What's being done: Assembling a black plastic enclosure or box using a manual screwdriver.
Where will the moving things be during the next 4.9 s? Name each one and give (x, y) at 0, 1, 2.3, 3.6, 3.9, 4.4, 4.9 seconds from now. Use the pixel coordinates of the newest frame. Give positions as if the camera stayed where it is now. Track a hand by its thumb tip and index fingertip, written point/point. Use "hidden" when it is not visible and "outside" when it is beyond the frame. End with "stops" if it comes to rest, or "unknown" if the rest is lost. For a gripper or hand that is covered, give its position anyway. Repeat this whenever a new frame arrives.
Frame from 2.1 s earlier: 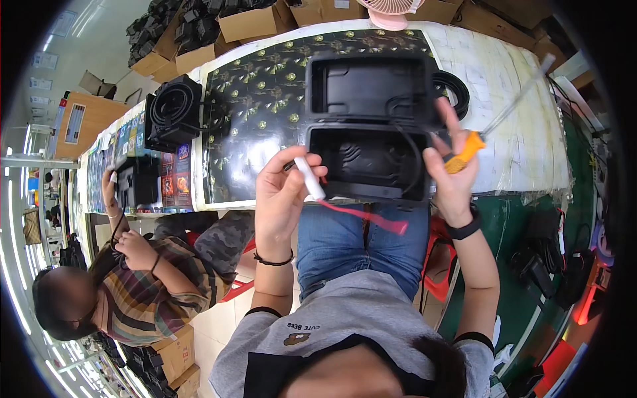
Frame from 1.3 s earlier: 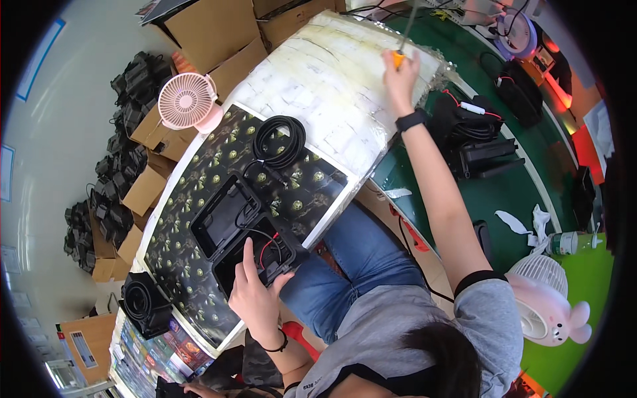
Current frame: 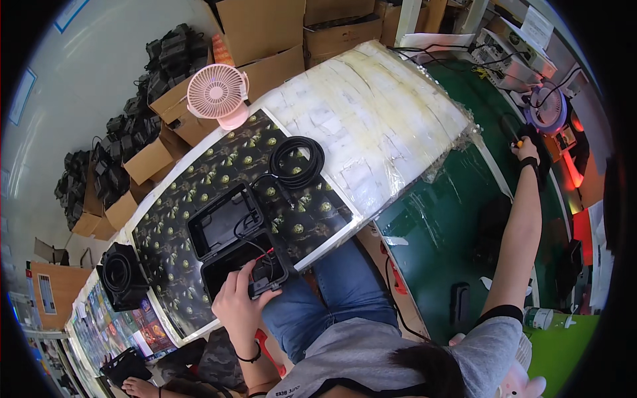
orange-handled screwdriver: (518, 143) (345, 96) (315, 183) (313, 190) (318, 184) (304, 203) (307, 204)
black plastic hinged box: (237, 249) (236, 247) (260, 245) (253, 241) (254, 235) (253, 239) (252, 242)
black plastic hinged box: (533, 151) (442, 133) stops
left hand: (282, 290)/(251, 263) (280, 283)/(242, 259) (306, 288)/(304, 266) (253, 274)/(218, 268) (249, 267)/(212, 264) (247, 264)/(223, 261) (242, 263)/(216, 251)
right hand: (519, 145)/(523, 138) (321, 109)/(317, 103) (288, 209)/(273, 175) (290, 208)/(283, 208) (293, 201)/(288, 197) (289, 219)/(287, 213) (293, 219)/(289, 214)

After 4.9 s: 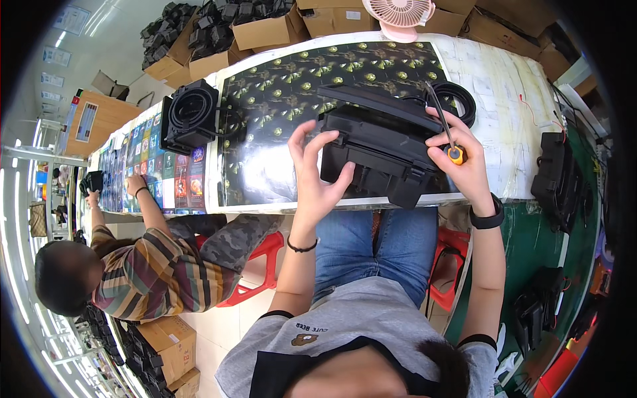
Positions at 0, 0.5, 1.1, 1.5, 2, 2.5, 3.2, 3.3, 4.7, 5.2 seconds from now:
orange-handled screwdriver: (453, 147) (456, 147) (451, 147) (442, 121) (429, 97) (427, 96) (441, 108) (444, 113) (394, 176) (393, 182)
black plastic hinged box: (378, 147) (369, 138) (374, 142) (372, 131) (372, 121) (369, 120) (360, 116) (359, 116) (340, 119) (338, 118)
left hand: (347, 163)/(334, 134) (348, 159)/(324, 150) (351, 161)/(329, 149) (330, 107)/(328, 107) (381, 115)/(387, 89) (383, 128)/(390, 84) (394, 114)/(398, 80) (382, 106)/(384, 71) (318, 121)/(306, 101) (313, 119)/(306, 101)
right hand: (431, 152)/(431, 146) (436, 137)/(437, 128) (426, 145)/(420, 138) (408, 125)/(415, 127) (400, 103)/(408, 95) (398, 99)/(406, 90) (424, 116)/(424, 95) (432, 125)/(430, 100) (399, 188)/(392, 167) (400, 196)/(390, 184)

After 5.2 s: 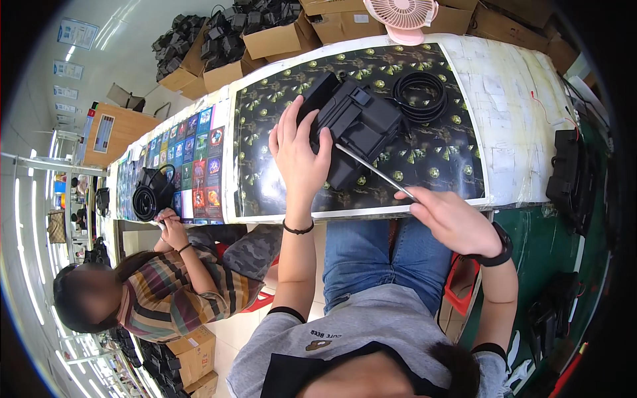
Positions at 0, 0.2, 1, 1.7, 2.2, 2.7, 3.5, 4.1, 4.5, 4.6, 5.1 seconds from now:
orange-handled screwdriver: (406, 192) (401, 195) (396, 195) (469, 146) (480, 148) (487, 130) (451, 140) (429, 146) stops
black plastic hinged box: (350, 127) (353, 129) (353, 129) (358, 130) (364, 128) (329, 119) (303, 128) (303, 128) (303, 128) (303, 128) (307, 133)
coiled black cable: (419, 97) (419, 97) (419, 97) (419, 97) (419, 97) (419, 97) (382, 108) (391, 126) stops
left hand: (326, 130)/(318, 113) (326, 131)/(319, 113) (323, 134)/(314, 117) (311, 134)/(332, 126) (345, 123)/(334, 113) (318, 119)/(316, 106) (382, 140)/(380, 119) (395, 160)/(396, 147) (392, 163)/(395, 152) (375, 153)/(377, 140) (334, 146)/(324, 126)
right hand: (413, 207)/(403, 194) (405, 211)/(406, 189) (402, 210)/(399, 184) (462, 160)/(462, 138) (474, 152)/(469, 128) (477, 134)/(469, 117) (435, 149)/(434, 132) (416, 163)/(418, 146) (418, 162)/(418, 145) (418, 162)/(419, 145) (410, 153)/(421, 143)

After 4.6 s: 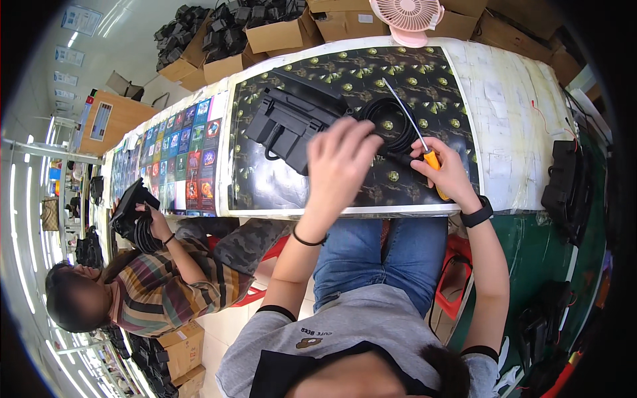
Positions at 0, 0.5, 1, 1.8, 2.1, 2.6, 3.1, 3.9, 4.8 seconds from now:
orange-handled screwdriver: (426, 150) (428, 149) (368, 145) (389, 134) (546, 141) (554, 167) (470, 160) (536, 163) (455, 139)
black plastic hinged box: (299, 123) (302, 128) (292, 152) (285, 147) (268, 134) (232, 131) stops
coiled black cable: (387, 125) (387, 125) (388, 121) (382, 121) (372, 130) (324, 142) (320, 146) (312, 153) (312, 153)
black plastic hinged box: (566, 189) (566, 189) (566, 189) (566, 189) (566, 189) (563, 174) (482, 129) (454, 144) (391, 151)
coiled black cable: hidden hidden hidden hidden hidden hidden hidden (582, 171) (564, 178)
left hand: (370, 152)/(372, 139) (329, 143)/(320, 123) (336, 174)/(320, 157) (318, 161)/(297, 143) (280, 150)/(264, 127) (346, 154)/(345, 134) (370, 169)/(362, 142) (426, 195)/(437, 178) (337, 225)/(330, 194)
right hand: (413, 163)/(414, 147) (406, 154)/(417, 144) (357, 154)/(368, 140) (390, 138)/(400, 131) (540, 135)/(546, 127) (546, 173)/(554, 162) (471, 172)/(473, 150) (527, 154)/(525, 160) (433, 138)/(438, 118)

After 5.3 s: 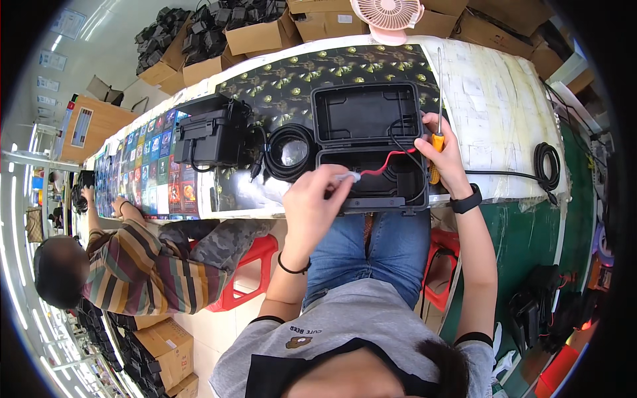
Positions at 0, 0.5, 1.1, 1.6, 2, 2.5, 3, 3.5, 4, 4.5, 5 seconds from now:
orange-handled screwdriver: (439, 134) (443, 132) (446, 133) (463, 133) (469, 139) (470, 137) (464, 136) (459, 133) (471, 142) (451, 143) (448, 135)
black plastic hinged box: (370, 147) (371, 146) (372, 145) (375, 139) (375, 153) (374, 146) (373, 142) (374, 142) (382, 137) (382, 127) (380, 129)
left hand: (349, 178)/(341, 169) (378, 227)/(382, 171) (403, 215)/(425, 196) (401, 212)/(428, 194) (401, 229)/(416, 225) (344, 195)/(322, 185) (348, 182)/(328, 170) (339, 178)/(330, 162) (375, 159)/(350, 133) (374, 147)/(352, 120) (373, 151)/(352, 127)
right hand: (414, 141)/(421, 121) (416, 144)/(427, 120) (418, 146)/(432, 127) (435, 154)/(452, 121) (434, 164)/(453, 122) (434, 158)/(450, 121) (428, 155)/(441, 123) (427, 141)/(437, 110) (439, 141)/(450, 138) (424, 155)/(424, 129) (421, 140)/(423, 112)

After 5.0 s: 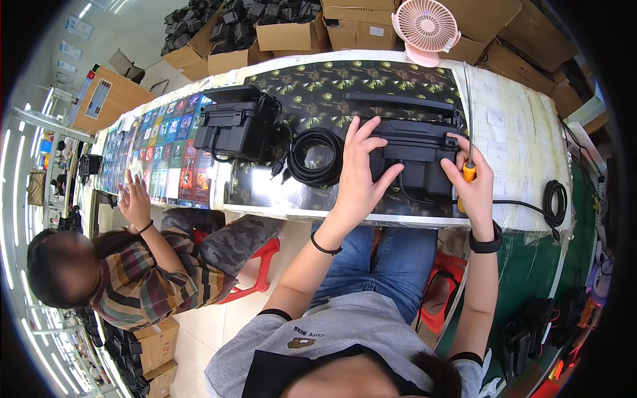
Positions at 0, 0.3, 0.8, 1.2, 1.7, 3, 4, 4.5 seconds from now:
orange-handled screwdriver: (470, 161) (476, 163) (477, 156) (473, 151) (462, 129) (467, 129) (468, 170) (435, 171)
black plastic hinged box: (410, 147) (409, 149) (411, 152) (413, 147) (405, 132) (404, 131) (386, 109) (386, 109)
left hand: (398, 167)/(383, 141) (398, 168)/(383, 141) (401, 160)/(382, 146) (430, 138)/(430, 116) (417, 117)/(423, 99) (405, 111)/(410, 103) (392, 105)/(381, 71) (361, 86)/(360, 70)
right hand: (444, 162)/(450, 136) (444, 160)/(453, 142) (456, 149)/(459, 155) (450, 144)/(457, 142) (441, 114)/(446, 120) (441, 124)/(453, 111) (474, 186)/(473, 165) (441, 191)/(442, 166)

